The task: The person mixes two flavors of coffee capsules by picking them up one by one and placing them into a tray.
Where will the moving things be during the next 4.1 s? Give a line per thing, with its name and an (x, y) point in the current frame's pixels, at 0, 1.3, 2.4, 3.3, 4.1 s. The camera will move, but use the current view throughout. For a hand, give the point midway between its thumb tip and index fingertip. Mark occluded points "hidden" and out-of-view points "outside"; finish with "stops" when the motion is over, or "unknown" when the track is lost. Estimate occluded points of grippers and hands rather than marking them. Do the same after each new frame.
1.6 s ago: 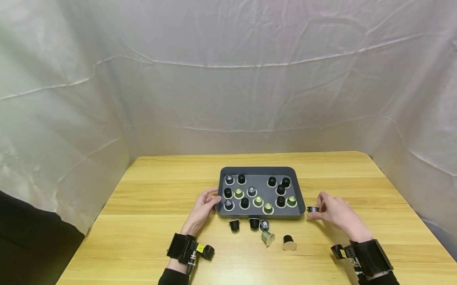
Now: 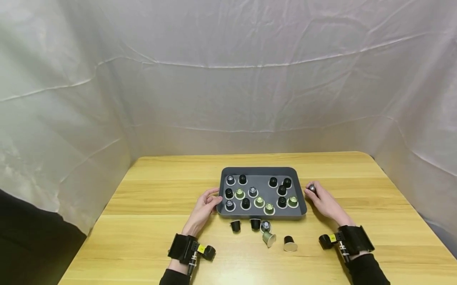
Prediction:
silver-blue coffee capsule: (312, 188) (283, 191) (282, 197) stops
left hand: (218, 195) (218, 194) (218, 195) (211, 186) (234, 185)
right hand: (305, 190) (278, 189) (304, 179) stops

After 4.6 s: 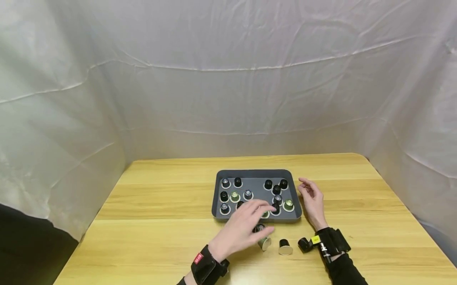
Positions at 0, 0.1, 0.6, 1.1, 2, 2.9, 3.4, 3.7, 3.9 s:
black coffee capsule: (285, 246) (285, 246) (285, 246) (284, 248) (282, 249) (275, 235) (263, 216) (260, 212) hidden
left hand: (272, 219) (279, 227) (286, 243) (283, 247) (282, 250) (276, 235) (266, 217) (262, 209) (259, 206)

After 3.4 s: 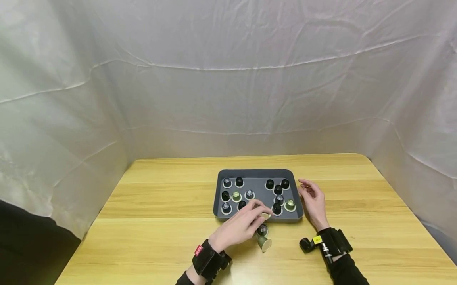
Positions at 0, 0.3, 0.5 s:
left hand: (267, 217) (263, 209) (261, 206)

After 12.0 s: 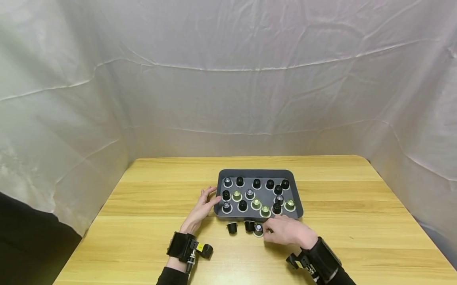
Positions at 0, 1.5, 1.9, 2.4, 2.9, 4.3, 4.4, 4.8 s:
right hand: (266, 240) (260, 201) (260, 200) (262, 194) (263, 189) (297, 180) stops

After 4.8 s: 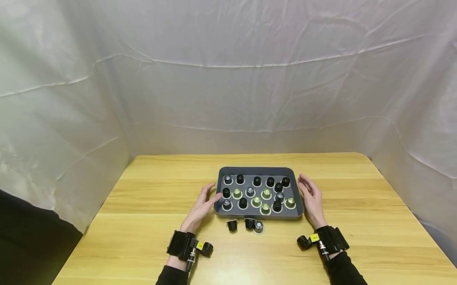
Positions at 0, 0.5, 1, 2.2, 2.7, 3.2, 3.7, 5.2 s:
black coffee capsule: (232, 226) (232, 226) (232, 226) (230, 229) (228, 230) (227, 230) (231, 225) (231, 201)
left hand: (215, 189) (226, 190) (237, 224) (227, 230) (221, 231) (225, 232) (233, 230) (235, 201)

